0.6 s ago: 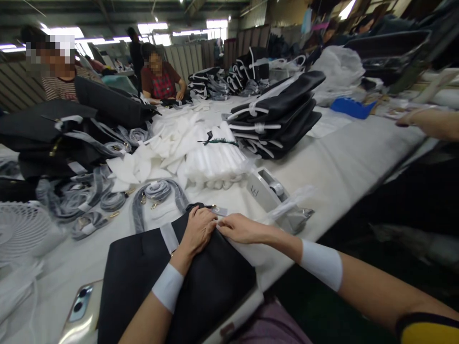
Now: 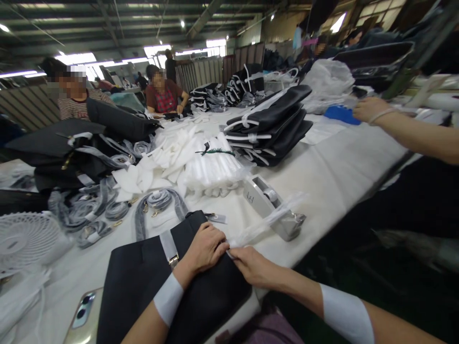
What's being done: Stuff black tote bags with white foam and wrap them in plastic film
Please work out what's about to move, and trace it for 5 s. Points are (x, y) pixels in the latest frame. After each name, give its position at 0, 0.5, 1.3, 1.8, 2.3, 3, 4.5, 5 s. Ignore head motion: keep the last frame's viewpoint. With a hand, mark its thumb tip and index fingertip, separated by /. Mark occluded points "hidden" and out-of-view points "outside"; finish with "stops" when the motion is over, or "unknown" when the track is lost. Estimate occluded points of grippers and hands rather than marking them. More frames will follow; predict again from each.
white foam insert: hidden hidden hidden hidden hidden hidden (179, 154) (150, 228)
left hand: (227, 242)/(224, 244) (225, 235)/(218, 248) (215, 232)/(213, 246) (224, 233)/(219, 246) (220, 231)/(222, 233) (92, 337)/(94, 323) unknown
right hand: (236, 260)/(233, 269) (244, 264)/(240, 269) (230, 249)/(225, 251) (216, 259)/(231, 277) (209, 248)/(210, 222) (202, 250)/(199, 233) (185, 159)/(183, 159) (172, 216)/(165, 223)

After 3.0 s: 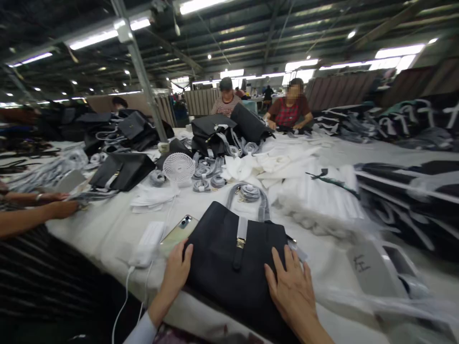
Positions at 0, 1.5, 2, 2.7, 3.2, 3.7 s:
black tote bag: (239, 263) hidden hidden (241, 259) (235, 255) (230, 244)
white foam insert: hidden (288, 171) (251, 212) (213, 257) (177, 260) (174, 237)
right hand: (271, 265)/(273, 249) (292, 177)/(289, 177) (274, 217)/(265, 217) (213, 241)/(208, 245) (197, 241)/(190, 230) (202, 235)/(202, 243)

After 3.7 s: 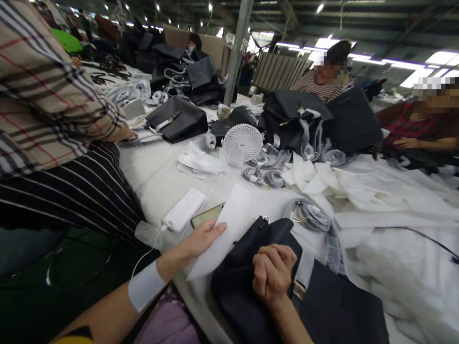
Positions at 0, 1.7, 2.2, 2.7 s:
black tote bag: (298, 294) (311, 277) (317, 284) (305, 307)
right hand: (261, 256)/(254, 262) (244, 231)/(244, 224) (246, 239)/(247, 238) (257, 235)/(250, 234)

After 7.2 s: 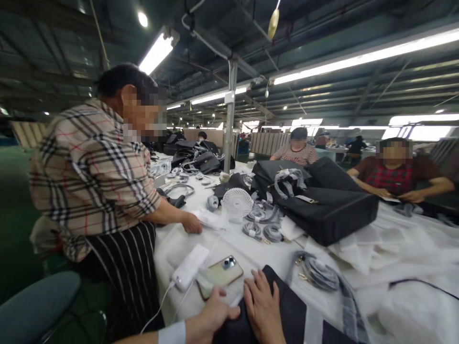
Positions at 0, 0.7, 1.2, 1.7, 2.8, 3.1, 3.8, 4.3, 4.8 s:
black tote bag: (294, 320) outside outside outside outside outside outside outside outside
clear plastic film strip: (219, 289) (216, 282) (211, 282) (204, 274) hidden hidden hidden outside outside
left hand: (239, 310)/(231, 287) (229, 297)/(234, 283) (218, 294)/(220, 289) (207, 267)/(210, 262) outside/(292, 325) outside outside outside outside
right hand: (248, 285)/(243, 278) (234, 316)/(240, 291) (231, 318)/(241, 292) (231, 318)/(241, 292) outside outside outside outside outside

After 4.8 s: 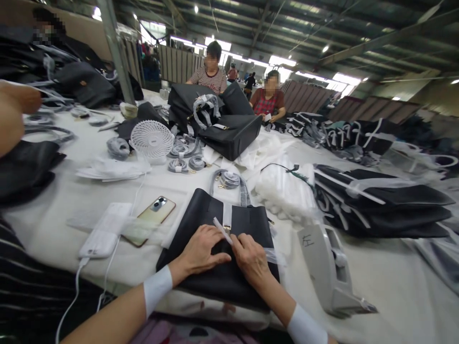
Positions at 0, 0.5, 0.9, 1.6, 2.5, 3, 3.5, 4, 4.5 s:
clear plastic film strip: (244, 247) (235, 256) (239, 250) (253, 256) (238, 238) (234, 238) (224, 237) (226, 238) (221, 234)
left hand: (231, 257)/(230, 238) (218, 228)/(216, 233) (225, 259)/(229, 228) (224, 248)/(225, 250) (213, 221)/(206, 221) (220, 237)/(219, 237) (223, 238)/(217, 233) (214, 224)/(208, 233) (219, 234)/(215, 219)
right hand: (234, 241)/(231, 238) (242, 247)/(242, 228) (256, 238)/(250, 232) (288, 244)/(278, 243) (263, 243)/(259, 242) (252, 247)/(257, 247) (225, 246)/(227, 246) (234, 243)/(236, 245) (220, 236)/(219, 239)

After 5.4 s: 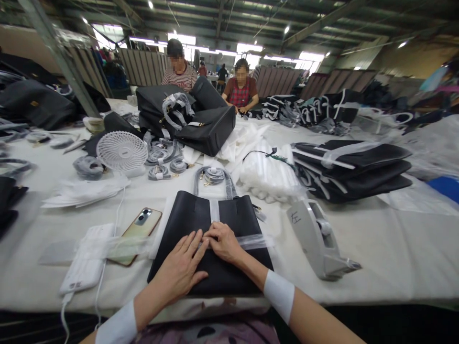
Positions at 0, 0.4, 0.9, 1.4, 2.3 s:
clear plastic film strip: (240, 243) (218, 243) (231, 242) (231, 240) (215, 233)
left hand: (205, 268)/(209, 239) (199, 253)/(202, 236) (151, 251)/(149, 246) (144, 233)/(141, 240) (201, 240)/(207, 225)
right hand: (206, 237)/(203, 241) (207, 235)/(201, 235) (203, 253)/(192, 238) (201, 254)/(191, 237) (201, 256)/(196, 241)

